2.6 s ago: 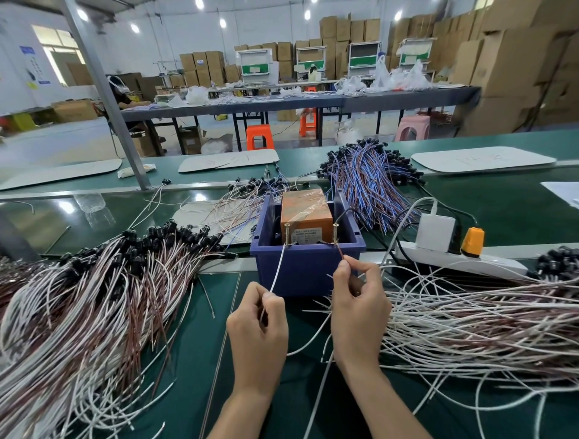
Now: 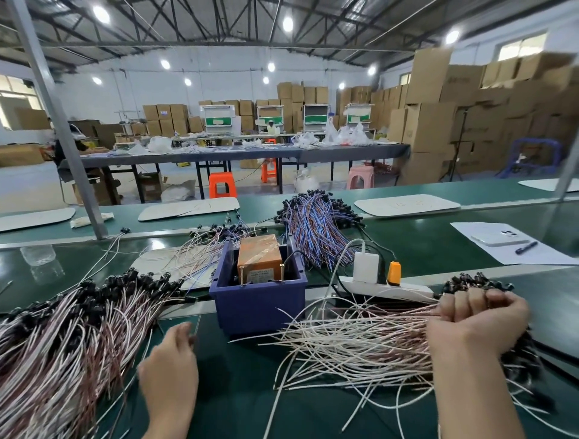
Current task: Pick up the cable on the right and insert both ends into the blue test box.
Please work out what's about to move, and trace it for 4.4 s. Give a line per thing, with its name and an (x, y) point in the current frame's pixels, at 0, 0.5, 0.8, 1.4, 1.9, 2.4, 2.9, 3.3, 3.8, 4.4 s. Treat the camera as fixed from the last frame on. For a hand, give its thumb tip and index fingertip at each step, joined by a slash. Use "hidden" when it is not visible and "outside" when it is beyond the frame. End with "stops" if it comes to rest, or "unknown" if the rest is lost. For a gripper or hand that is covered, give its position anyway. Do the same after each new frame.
white and brown cable with black socket: hidden (345, 310) (175, 348) hidden hidden hidden hidden hidden hidden hidden
left hand: (181, 328)/(189, 330) (316, 335)/(328, 331) (204, 230)/(222, 238) (190, 227)/(178, 217) (98, 290)/(96, 299) (160, 274)/(159, 264) (164, 268)/(164, 269) (130, 252)/(132, 249) (171, 272)/(159, 278) (170, 268)/(176, 268)

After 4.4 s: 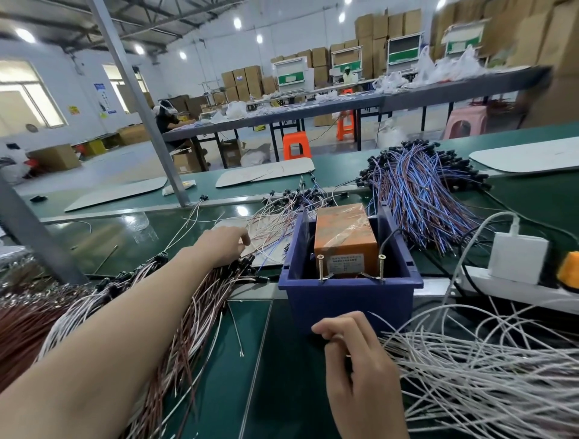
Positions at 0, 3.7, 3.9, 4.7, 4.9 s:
white and brown cable with black socket: hidden hidden (346, 389) (270, 370) (304, 370)

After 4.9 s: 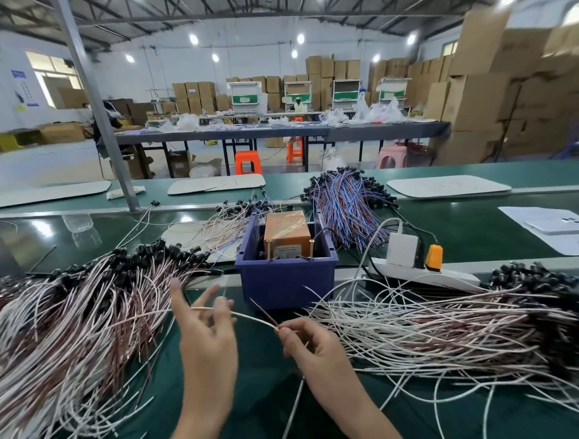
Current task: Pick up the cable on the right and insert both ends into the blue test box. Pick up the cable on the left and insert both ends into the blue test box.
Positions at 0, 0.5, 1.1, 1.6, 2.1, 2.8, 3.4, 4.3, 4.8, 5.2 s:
white and brown cable with black socket: (253, 318) (264, 352) (295, 391) (286, 394) (284, 392) (287, 350) (287, 354) (213, 347) (341, 330) (362, 321)
left hand: (222, 297)/(174, 268) (207, 312)/(177, 267) (281, 348)/(293, 366) (283, 330)/(281, 324) (248, 312)/(252, 313) (250, 280)/(251, 289) (262, 284)/(260, 289) (285, 301)/(283, 270) (327, 331)/(327, 335) (327, 329)/(327, 327)
right hand: (280, 328)/(275, 329) (300, 320)/(294, 318) (301, 310)/(281, 312) (288, 323)/(280, 330) (337, 304)/(308, 319) (320, 277)/(317, 280) (315, 278)/(317, 278) (303, 289)/(295, 293) (398, 279)/(400, 298) (445, 271)/(447, 289)

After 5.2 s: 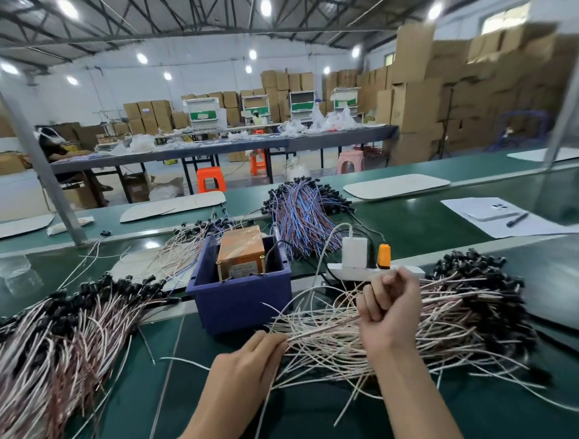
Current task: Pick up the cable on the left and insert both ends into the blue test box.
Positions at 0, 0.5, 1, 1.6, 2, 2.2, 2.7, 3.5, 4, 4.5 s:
white and brown cable with black socket: (318, 329) (454, 281) hidden hidden hidden hidden hidden hidden hidden hidden
white and brown cable with black socket: hidden hidden hidden hidden hidden hidden hidden hidden (118, 243) outside
left hand: (286, 343)/(287, 341) (412, 281)/(406, 284) (305, 306)/(312, 291) (95, 330)/(82, 352) (93, 329)/(80, 337) (83, 324)/(78, 333) (57, 334)/(39, 340) (66, 324)/(52, 322) (131, 244)/(122, 235) (305, 358)/(298, 356)
right hand: (389, 269)/(391, 287) (570, 217)/(568, 220) (374, 275)/(377, 239) (265, 345)/(252, 327) (271, 341)/(259, 324) (274, 338)/(261, 323) (274, 337)/(260, 322) (273, 338)/(259, 325) (285, 326)/(271, 318) (302, 308)/(294, 345)

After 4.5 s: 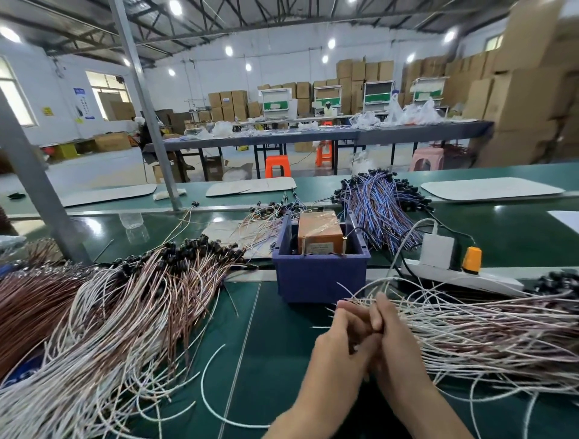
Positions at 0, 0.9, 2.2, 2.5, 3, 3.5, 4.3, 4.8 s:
white and brown cable with black socket: (222, 419) (255, 277) (298, 310) (298, 321) (323, 327) (319, 315) stops
left hand: (379, 338)/(374, 333) (321, 313)/(321, 302) (258, 296)/(266, 297) (237, 295)/(248, 290) (286, 268)/(284, 274) (293, 263)/(288, 270) (294, 264)/(290, 270) (283, 262)/(282, 269)
right hand: (381, 291)/(369, 324) (327, 314)/(310, 316) (338, 315)/(324, 301) (359, 300)/(341, 293) (356, 278)/(350, 281) (356, 274)/(350, 278) (350, 277)/(344, 280) (352, 275)/(345, 280)

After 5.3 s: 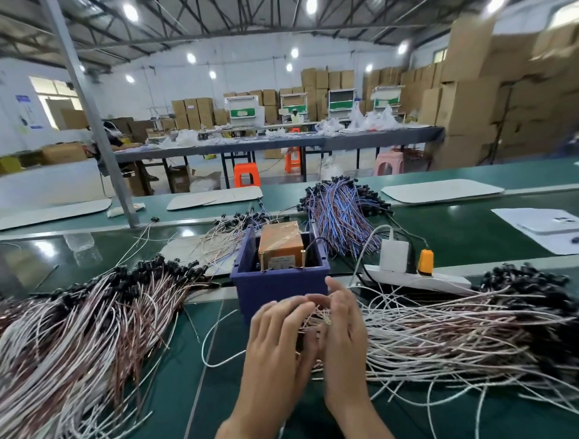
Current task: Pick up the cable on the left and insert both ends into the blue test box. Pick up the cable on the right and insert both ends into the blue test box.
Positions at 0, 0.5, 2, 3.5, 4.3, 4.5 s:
white and brown cable with black socket: (226, 361) (384, 334) hidden hidden hidden hidden
white and brown cable with black socket: hidden hidden hidden (103, 295) (305, 343) (310, 340)
left hand: (313, 329)/(312, 302) (346, 345)/(343, 341) (113, 303)/(110, 298) (103, 295)/(101, 294) (292, 355)/(298, 347) (281, 347)/(288, 338)
right hand: (336, 294)/(318, 282) (473, 268)/(467, 272) (259, 334)/(250, 310) (274, 333)/(268, 318) (341, 268)/(320, 278) (365, 288)/(350, 279)

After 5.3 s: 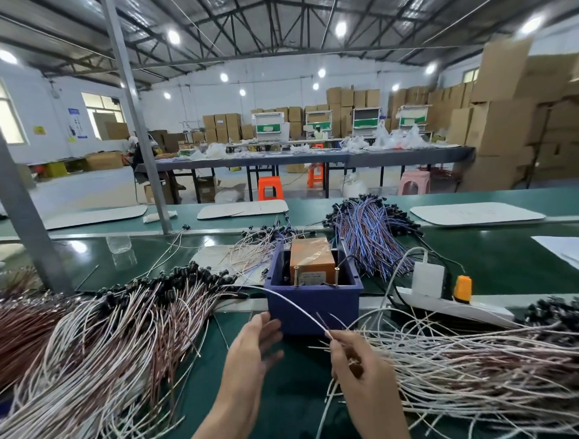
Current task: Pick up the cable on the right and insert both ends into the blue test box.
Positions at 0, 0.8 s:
white and brown cable with black socket: (294, 304) (305, 367)
left hand: (260, 318)/(275, 314) (264, 329)/(245, 293)

